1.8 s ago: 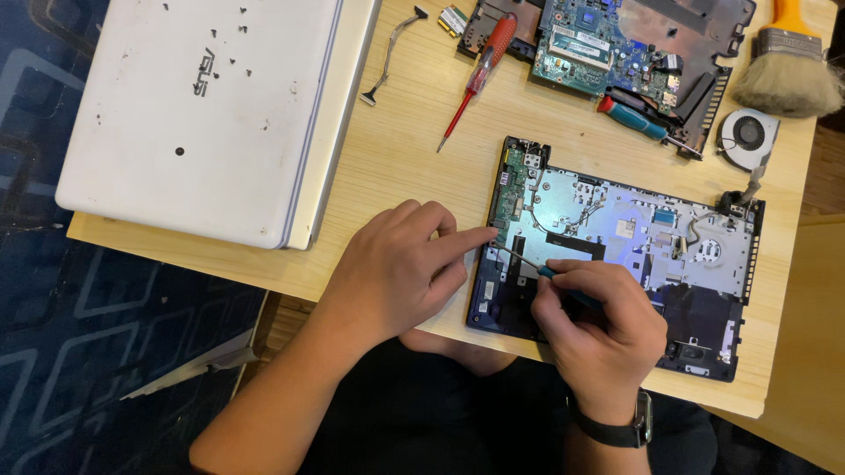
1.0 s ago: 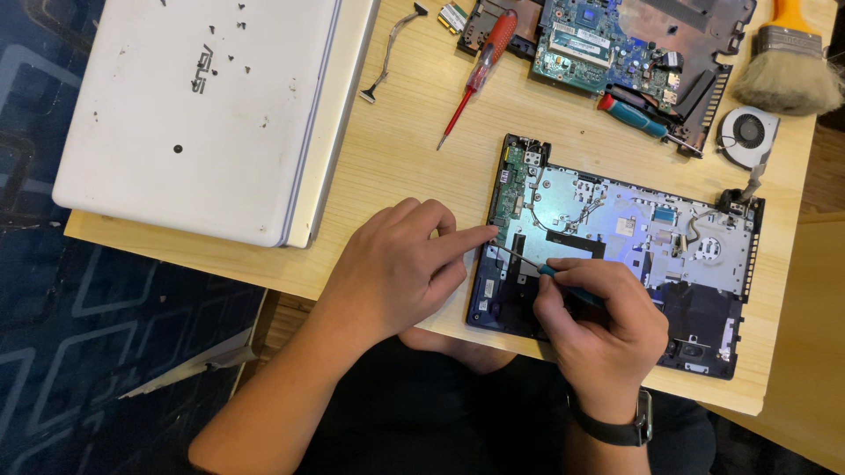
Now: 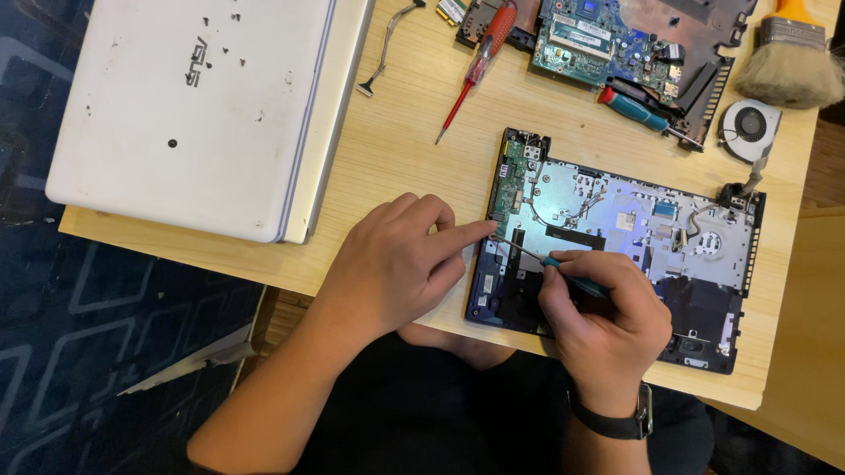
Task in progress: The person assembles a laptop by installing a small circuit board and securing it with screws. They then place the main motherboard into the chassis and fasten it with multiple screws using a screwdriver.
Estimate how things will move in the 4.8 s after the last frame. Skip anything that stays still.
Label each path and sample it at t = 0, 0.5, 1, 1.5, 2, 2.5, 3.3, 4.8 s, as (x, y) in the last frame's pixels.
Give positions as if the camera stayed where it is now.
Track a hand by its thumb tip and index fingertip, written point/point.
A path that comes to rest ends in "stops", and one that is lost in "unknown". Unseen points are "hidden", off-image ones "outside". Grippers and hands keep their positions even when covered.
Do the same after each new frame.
small teal screwdriver: (554, 265) (554, 265) (551, 264) (548, 263) (548, 263) (549, 241) hidden (536, 235)
right hand: (553, 265)/(560, 273) (554, 265)/(560, 272) (551, 265)/(556, 275) (548, 268)/(554, 273) (551, 269)/(553, 270) (534, 230)/(536, 227) (507, 230)/(531, 236) (544, 257)/(530, 240)

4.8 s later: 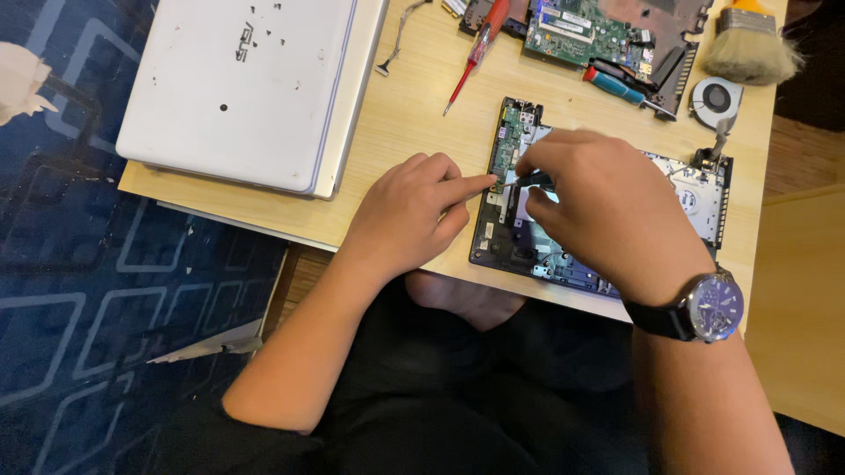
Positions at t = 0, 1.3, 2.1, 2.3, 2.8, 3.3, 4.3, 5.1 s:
small teal screwdriver: (533, 179) hidden hidden hidden hidden hidden (752, 250) (743, 249)
left hand: (459, 205)/(492, 180) (458, 203)/(489, 175) (459, 202)/(486, 179) (457, 203)/(486, 178) (459, 204)/(488, 178) (457, 205)/(489, 177) (511, 197)/(515, 106) (523, 186)/(495, 125)
right hand: (540, 197)/(529, 185) (504, 176)/(518, 158) (527, 193)/(506, 185) (522, 188)/(514, 183) (529, 190)/(511, 183) (533, 182)/(507, 189) (742, 246)/(788, 245) (739, 245)/(771, 240)

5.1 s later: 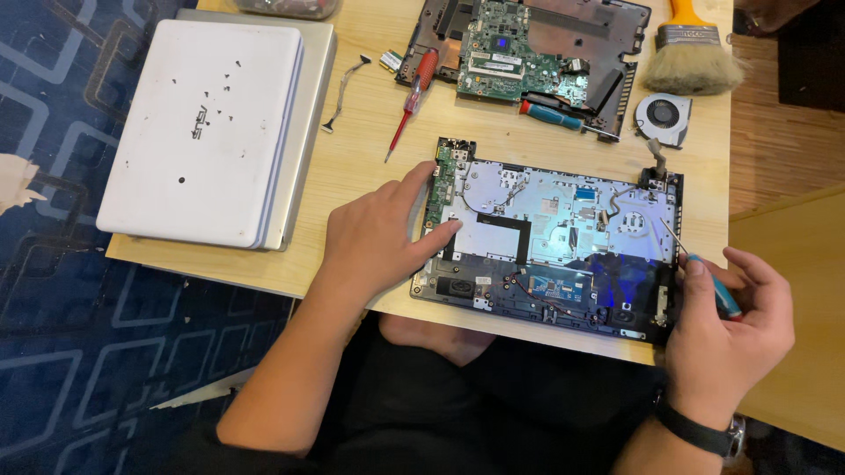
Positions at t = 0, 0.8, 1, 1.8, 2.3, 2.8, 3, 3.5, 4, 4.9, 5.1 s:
small teal screwdriver: (700, 267) (686, 269) (687, 269) (681, 270) (680, 267) (695, 271) (694, 270) (694, 270) (691, 270) (694, 273) (718, 281)
laptop chassis with silver plate: (549, 243) (523, 252) stops
red screwdriver: (413, 100) (413, 100) (413, 100) (413, 100) (413, 100) (434, 61) (426, 84) (374, 82) (375, 91) (376, 106) (376, 106)
green motherboard: (514, 61) (514, 61) (514, 61) (514, 61) (514, 61) (514, 61) (514, 61) (514, 61) (514, 61) (510, 35) (531, 45)
left hand: (455, 222)/(429, 166) (430, 217)/(427, 179) (434, 222)/(434, 185) (423, 214)/(410, 162) (246, 165)/(236, 137) (450, 91)/(419, 53) (438, 108)/(411, 83) (378, 94)/(368, 81) (434, 68)/(421, 79) (468, 41)/(458, 58) (460, 47)/(439, 66)
right hand: (696, 263)/(727, 255) (686, 266)/(704, 257) (686, 265)/(702, 258) (681, 269)/(695, 261) (683, 264)/(694, 262) (699, 270)/(699, 270) (698, 269)/(697, 273) (699, 269)/(701, 274) (694, 270)/(696, 274) (697, 270)/(696, 275) (724, 279)/(725, 286)

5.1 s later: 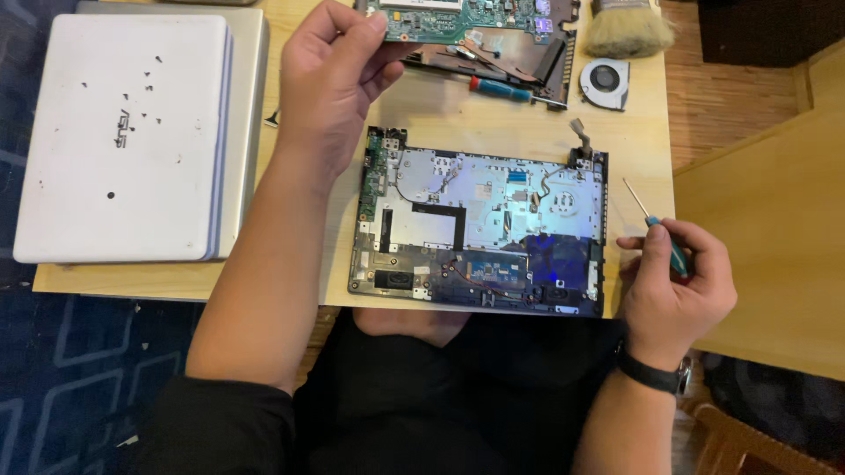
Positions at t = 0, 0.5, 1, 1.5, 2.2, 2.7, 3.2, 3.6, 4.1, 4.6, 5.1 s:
small teal screwdriver: (656, 227) (654, 223) (650, 221) (639, 220) (636, 228) (652, 224) (646, 223) (638, 222) stops
green motherboard: (456, 13) (517, 243) (517, 229) (519, 234) stops
left hand: (381, 20)/(362, 41) (463, 290)/(458, 251) (472, 283)/(468, 239) (476, 289)/(477, 236) (473, 287)/(479, 235) (529, 230)/(527, 180) (561, 167)/(554, 165) (568, 157)/(551, 148) (542, 207)/(542, 191) (540, 178)/(555, 175) (540, 191)/(541, 179)
right hand: (662, 224)/(663, 230) (659, 224)/(660, 225) (658, 219)/(659, 220) (646, 219)/(647, 220) (647, 226)/(644, 225) (661, 222)/(655, 226) (653, 221)/(648, 224) (646, 221)/(643, 224) stops

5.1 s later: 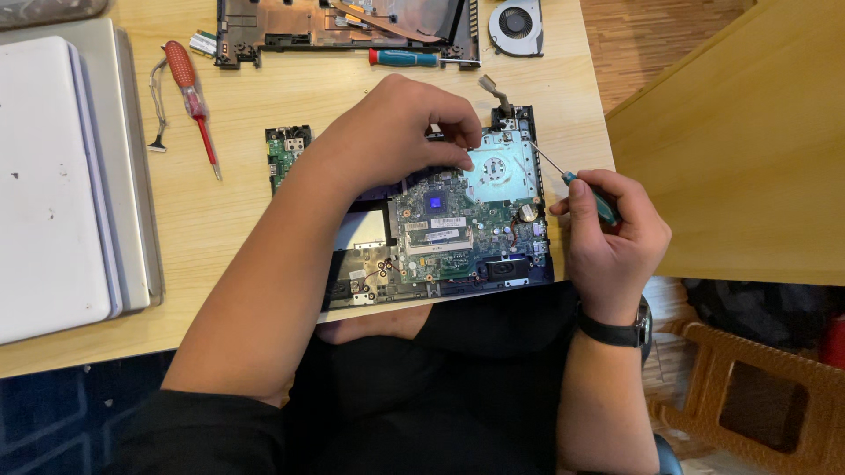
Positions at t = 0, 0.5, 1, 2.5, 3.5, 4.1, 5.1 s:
small teal screwdriver: (574, 182) (595, 171) (591, 172) (591, 207) (594, 230) (598, 243) (582, 241)
left hand: (469, 166)/(467, 153) (507, 283)/(543, 221) (526, 260)/(542, 221) (435, 305)/(425, 266) (431, 298)/(419, 226) (427, 301)/(401, 222) (417, 301)/(405, 273)
right hand: (579, 179)/(580, 182) (596, 177)/(593, 173) (598, 175)/(596, 172) (554, 214)/(569, 173) (545, 239)/(551, 230) (547, 239)/(557, 225) (540, 232)/(542, 220)

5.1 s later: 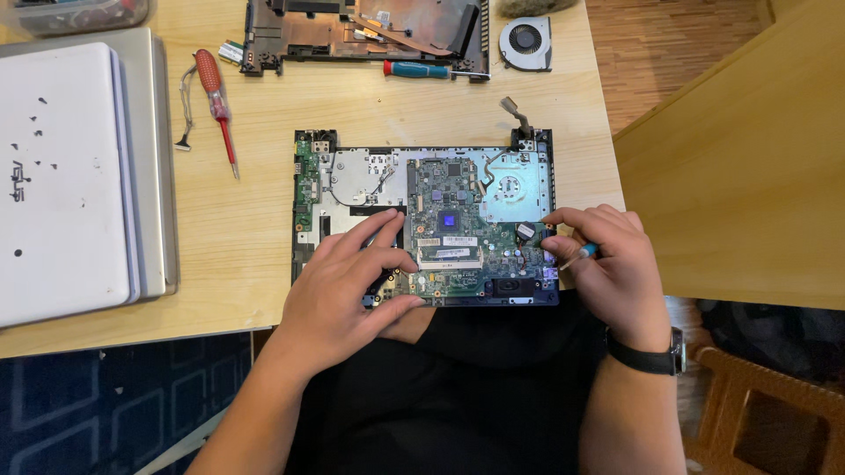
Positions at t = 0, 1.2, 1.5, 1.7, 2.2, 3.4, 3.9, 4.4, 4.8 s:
small teal screwdriver: (586, 251) (616, 238) (598, 256) (584, 287) (587, 293) (589, 280) (581, 281) (577, 281) (581, 287)
green motherboard: (465, 235) (456, 219) (457, 219) (469, 222) (462, 225) stops
left hand: (420, 301)/(409, 274) (410, 278)/(398, 264) (427, 286)/(395, 237) (430, 284)/(411, 233) (428, 284)/(415, 233) (433, 288)/(418, 239) (434, 290)/(418, 242) (430, 283)/(413, 234) (431, 287)/(422, 237)
right hand: (545, 240)/(547, 229) (568, 215)/(569, 197) (557, 240)/(563, 223) (531, 277)/(556, 253) (549, 265)/(553, 253) (551, 249)/(566, 235) (552, 244)/(557, 230) (550, 246)/(553, 229) (547, 261)/(551, 227)

